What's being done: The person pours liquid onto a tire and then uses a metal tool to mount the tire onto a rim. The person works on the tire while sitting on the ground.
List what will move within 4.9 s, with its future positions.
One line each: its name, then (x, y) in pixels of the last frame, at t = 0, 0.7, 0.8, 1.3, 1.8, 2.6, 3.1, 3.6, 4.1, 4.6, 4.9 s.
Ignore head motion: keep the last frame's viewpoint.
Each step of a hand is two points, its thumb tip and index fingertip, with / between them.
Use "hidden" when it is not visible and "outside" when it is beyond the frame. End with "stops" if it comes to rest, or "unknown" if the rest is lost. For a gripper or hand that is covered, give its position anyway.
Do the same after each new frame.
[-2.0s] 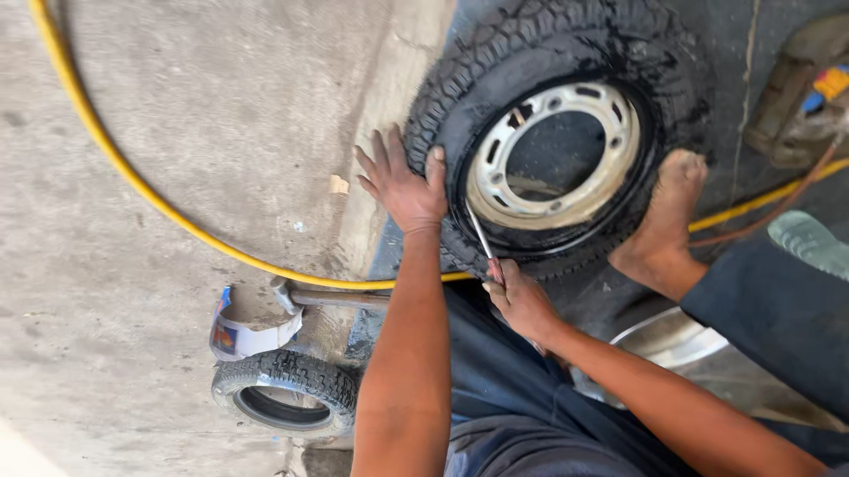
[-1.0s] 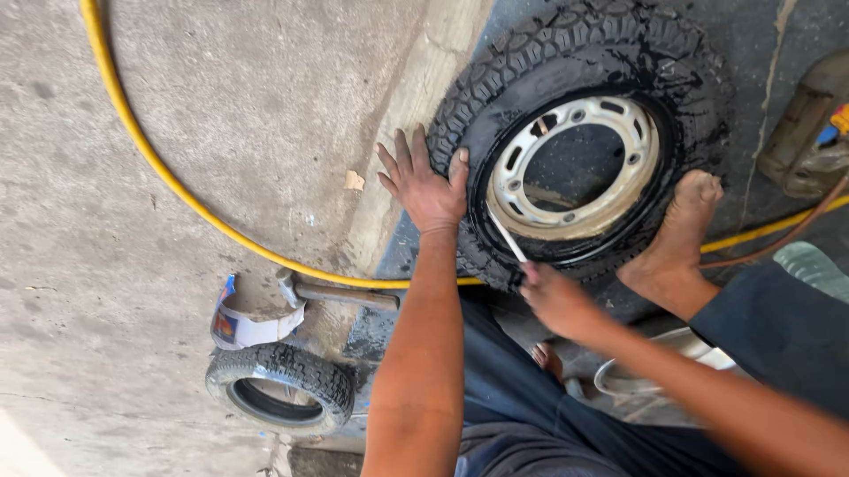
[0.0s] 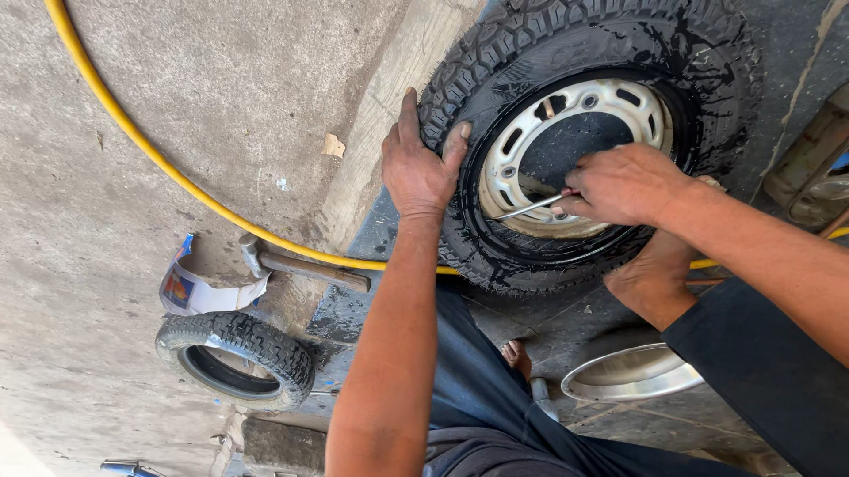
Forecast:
black tire on a white rim: (584, 143) (585, 148) (587, 146) (585, 141) (591, 137) (600, 137) (592, 146) (588, 136) (581, 127) (576, 127) (564, 124)
metal tire lever with a red handle: (550, 201) (538, 193) (539, 190) (538, 183) (543, 189) (538, 196) (535, 206) (566, 210) (566, 244) (563, 261) (561, 267)
left hand: (470, 127)/(406, 90) (482, 121)/(411, 96) (484, 119)/(415, 91) (459, 132)/(417, 96) (413, 193)/(443, 176) (418, 201)/(450, 183) (504, 135)/(407, 84) (501, 132)/(409, 90) (508, 142)/(446, 92) stops
right hand: (559, 206)/(582, 192) (549, 197)/(586, 173) (546, 192)/(577, 170) (543, 184)/(571, 155) (549, 194)/(575, 167) (540, 198)/(581, 168) (532, 203)/(570, 178) (576, 206)/(583, 221) (568, 250)/(575, 257) (567, 264)/(573, 264) (563, 274)/(563, 280)

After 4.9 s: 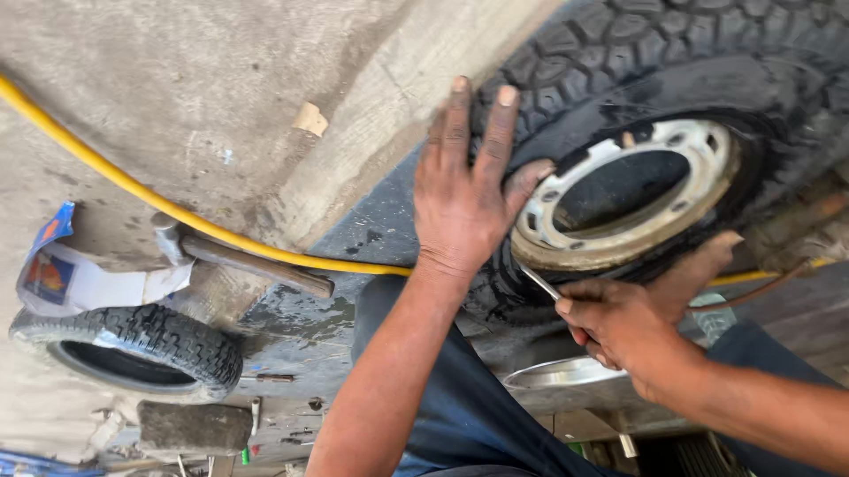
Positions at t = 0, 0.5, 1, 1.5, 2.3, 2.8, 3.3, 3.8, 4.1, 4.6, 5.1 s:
black tire on a white rim: (643, 170) (631, 175) (635, 188) (630, 195) (615, 185) (607, 182) (606, 184) (595, 180) (594, 177) (584, 179) (608, 203)
metal tire lever with a red handle: (557, 297) (551, 314) (510, 307) (489, 282) (477, 267) (451, 254) (491, 266) (510, 293) (627, 285) (598, 243) (677, 57)
left hand: (553, 165)/(509, 97) (550, 180)/(517, 120) (551, 174)/(521, 111) (542, 164)/(467, 73) (515, 141)/(445, 59) (506, 125)/(443, 47) (507, 122)/(442, 45) (489, 110)/(423, 43) (486, 105)/(420, 38) (477, 103)/(394, 27) (467, 96)/(376, 16)
right hand: (560, 307)/(555, 309) (553, 328)/(546, 320) (503, 348)/(503, 333) (473, 301)/(483, 291) (465, 285)/(479, 273) (422, 266)/(421, 269) (493, 282)/(500, 281) (506, 329)/(518, 287) (637, 318)/(644, 310) (578, 235)/(566, 248) (666, 88)/(641, 110)

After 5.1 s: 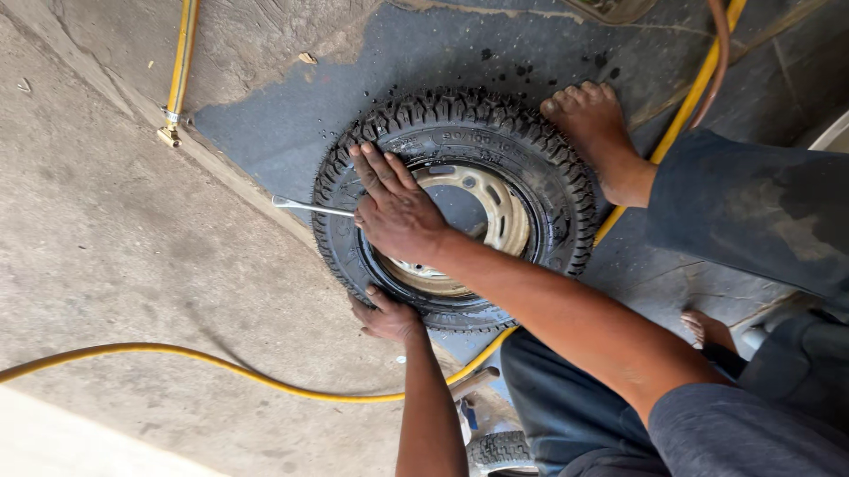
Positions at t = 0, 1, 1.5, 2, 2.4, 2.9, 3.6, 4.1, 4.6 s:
black tire on a white rim: (454, 212) (454, 211) (427, 230) (397, 251) (397, 251) (397, 251) hidden hidden hidden
metal tire lever with a red handle: (338, 212) (369, 193) (344, 178) (315, 161) (323, 255) (515, 468) (538, 363) (522, 372) (522, 371)
left hand: (363, 284)/(343, 290) (369, 273)/(345, 281) (356, 249)/(329, 264) (466, 408)/(470, 424) (584, 390)/(612, 397) (575, 384)/(608, 389) (571, 373)/(605, 381) (570, 370)/(603, 377) (570, 367)/(602, 375)
right hand: (354, 214)/(380, 204) (380, 190)/(406, 179) unknown

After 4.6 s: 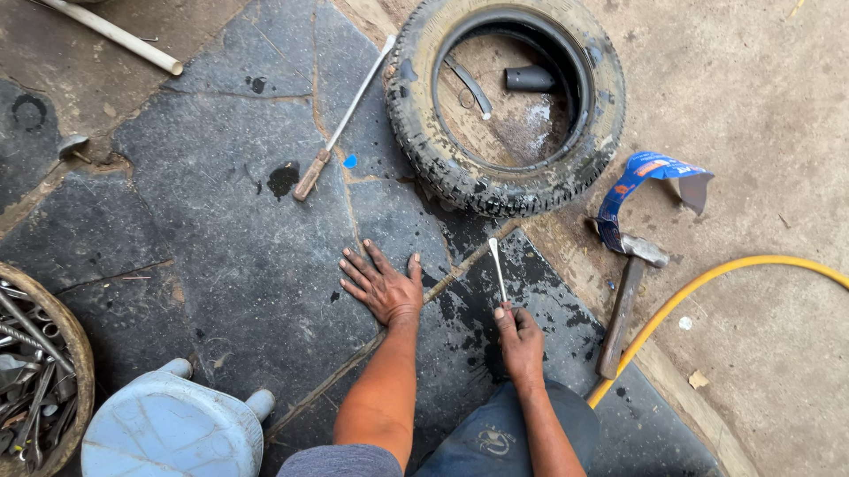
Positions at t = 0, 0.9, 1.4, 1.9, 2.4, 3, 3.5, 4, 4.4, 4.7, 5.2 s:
metal tire lever with a red handle: (503, 289) outside outside outside outside outside outside outside outside outside outside
left hand: (415, 253)/(363, 239) (454, 247)/(396, 215) outside/(663, 464) outside outside/(757, 475) (723, 474)/(686, 446) (708, 459)/(675, 446) (717, 461)/(675, 436) (727, 474)/(685, 447) (723, 458)/(681, 439) (705, 438)/(664, 428)
right hand: (499, 307)/(498, 314) outside outside outside outside outside outside outside outside outside outside

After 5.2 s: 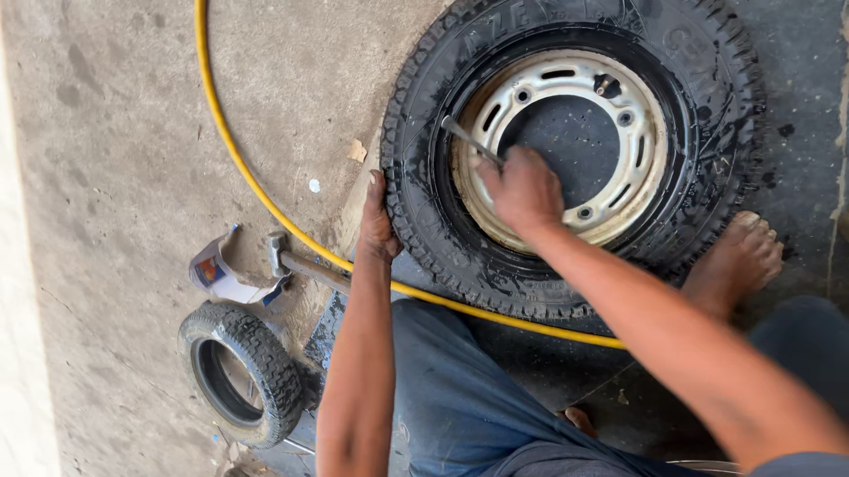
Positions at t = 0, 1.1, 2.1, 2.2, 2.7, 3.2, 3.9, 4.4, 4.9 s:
metal tire lever with a red handle: (484, 151) (499, 184) (487, 186) (483, 187) (512, 189) (464, 225) (429, 220) (427, 254) (495, 318)
left hand: (372, 167)/(411, 162) (373, 147)/(412, 145) (373, 150)/(406, 150) (385, 149)/(382, 142) (434, 155)/(360, 129) (434, 154)/(366, 131) (434, 159)/(383, 128) (447, 145)/(386, 120) (459, 177)/(378, 166)
right hand: (480, 156)/(512, 170) (500, 183)/(544, 181) (490, 189)/(522, 184) (485, 187)/(516, 186) (518, 196)/(507, 195) (460, 242)/(470, 206) (403, 206)/(407, 196) (416, 283)/(413, 257) outside/(415, 439)

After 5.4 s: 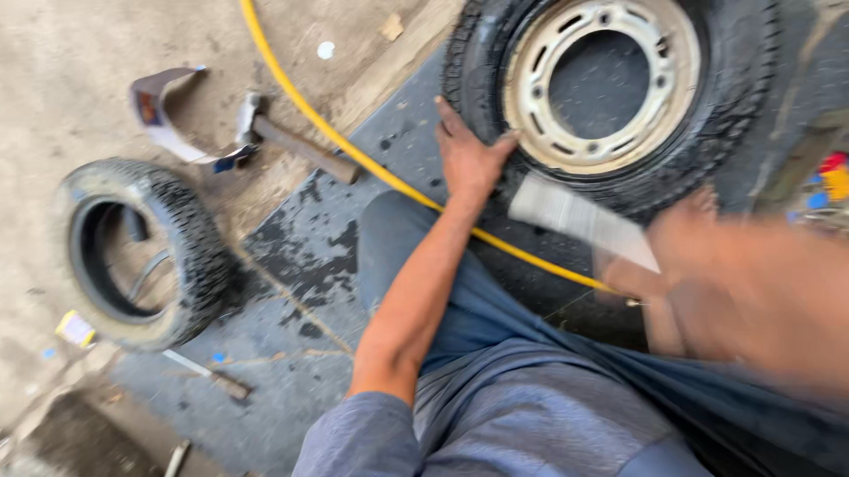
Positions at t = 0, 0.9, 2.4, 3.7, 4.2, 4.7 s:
black tire on a white rim: (605, 82) (623, 32) (618, 38) (621, 36) (622, 37) (620, 44)
metal tire lever with a red handle: (637, 252) (586, 95) (528, 144) (657, 159) (640, 179) (623, 218)
left hand: (519, 129)/(430, 92) (526, 22)/outside (501, 36)/(440, 22) (504, 72)/(454, 51) stops
right hand: (608, 263)/(587, 185) (591, 94)/(581, 96) (520, 177)/(512, 174) (654, 166)/(662, 179) (653, 178)/(645, 179) (617, 233)/(632, 220)

